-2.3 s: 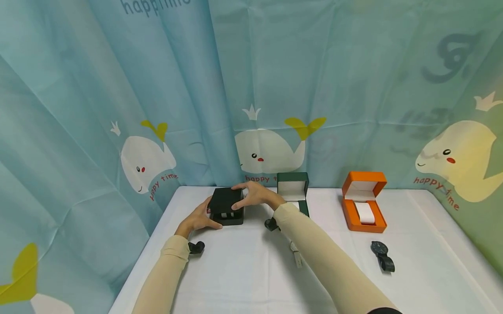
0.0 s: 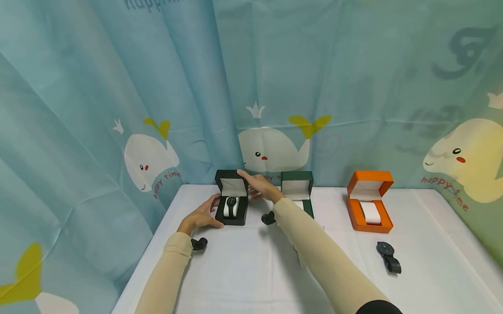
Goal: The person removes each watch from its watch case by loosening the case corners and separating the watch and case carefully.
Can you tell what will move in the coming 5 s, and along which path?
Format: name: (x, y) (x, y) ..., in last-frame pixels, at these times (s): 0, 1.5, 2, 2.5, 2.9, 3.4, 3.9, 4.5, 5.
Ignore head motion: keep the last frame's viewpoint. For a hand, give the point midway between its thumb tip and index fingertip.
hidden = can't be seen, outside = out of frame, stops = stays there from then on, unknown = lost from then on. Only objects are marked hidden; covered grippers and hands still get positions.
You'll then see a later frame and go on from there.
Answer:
right hand: (241, 177) (241, 175) (241, 174) (240, 178) (242, 184) (241, 193) (239, 201) (239, 205) (240, 206)

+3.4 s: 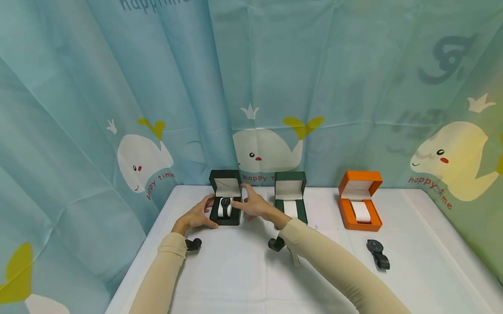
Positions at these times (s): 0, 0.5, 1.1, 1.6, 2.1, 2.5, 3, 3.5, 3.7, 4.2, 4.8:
right hand: (235, 193) (233, 201) (234, 205) stops

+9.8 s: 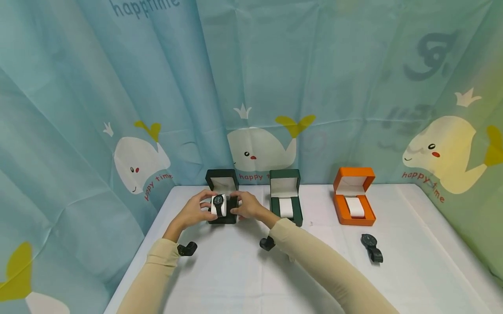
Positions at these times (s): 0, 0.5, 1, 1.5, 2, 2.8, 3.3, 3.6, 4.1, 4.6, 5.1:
right hand: (229, 204) (225, 200) (221, 200) (218, 203) (217, 206) (216, 206) (217, 208) stops

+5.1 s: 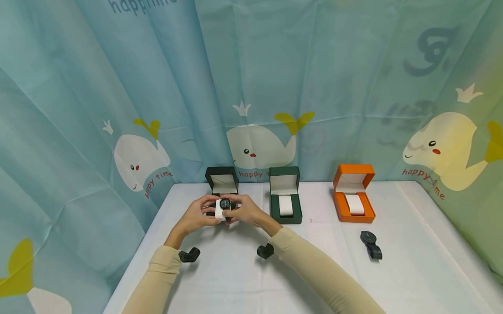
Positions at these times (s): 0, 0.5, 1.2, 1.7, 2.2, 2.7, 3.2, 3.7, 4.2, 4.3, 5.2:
black wristwatch: (226, 207) (233, 205) (233, 205) (235, 206) (232, 207) (231, 211) (224, 222) (216, 230) (215, 234) stops
white watch cushion: (220, 210) (218, 210) (213, 212) (212, 211) (210, 205) (209, 199) stops
left hand: (220, 210) (217, 211) (211, 212) (209, 212) (207, 206) (206, 200) (207, 194) stops
right hand: (220, 206) (227, 204) (229, 201) (230, 205) (228, 207) (225, 212) (218, 221) (211, 229) (210, 232) stops

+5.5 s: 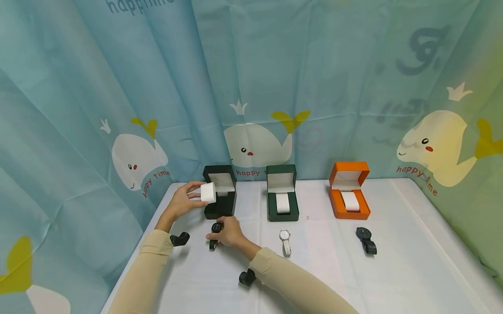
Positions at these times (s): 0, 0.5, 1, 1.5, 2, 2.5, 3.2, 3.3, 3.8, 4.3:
white watch cushion: (207, 193) (207, 193) (209, 192) (211, 193) (213, 196) (216, 196) (217, 198) stops
left hand: (204, 194) (204, 194) (205, 194) (208, 195) (210, 196) (212, 197) (215, 199) stops
right hand: (211, 231) (211, 228) (212, 225) (214, 224) (216, 224) (218, 223) (222, 218) (223, 217) (226, 217) (227, 216)

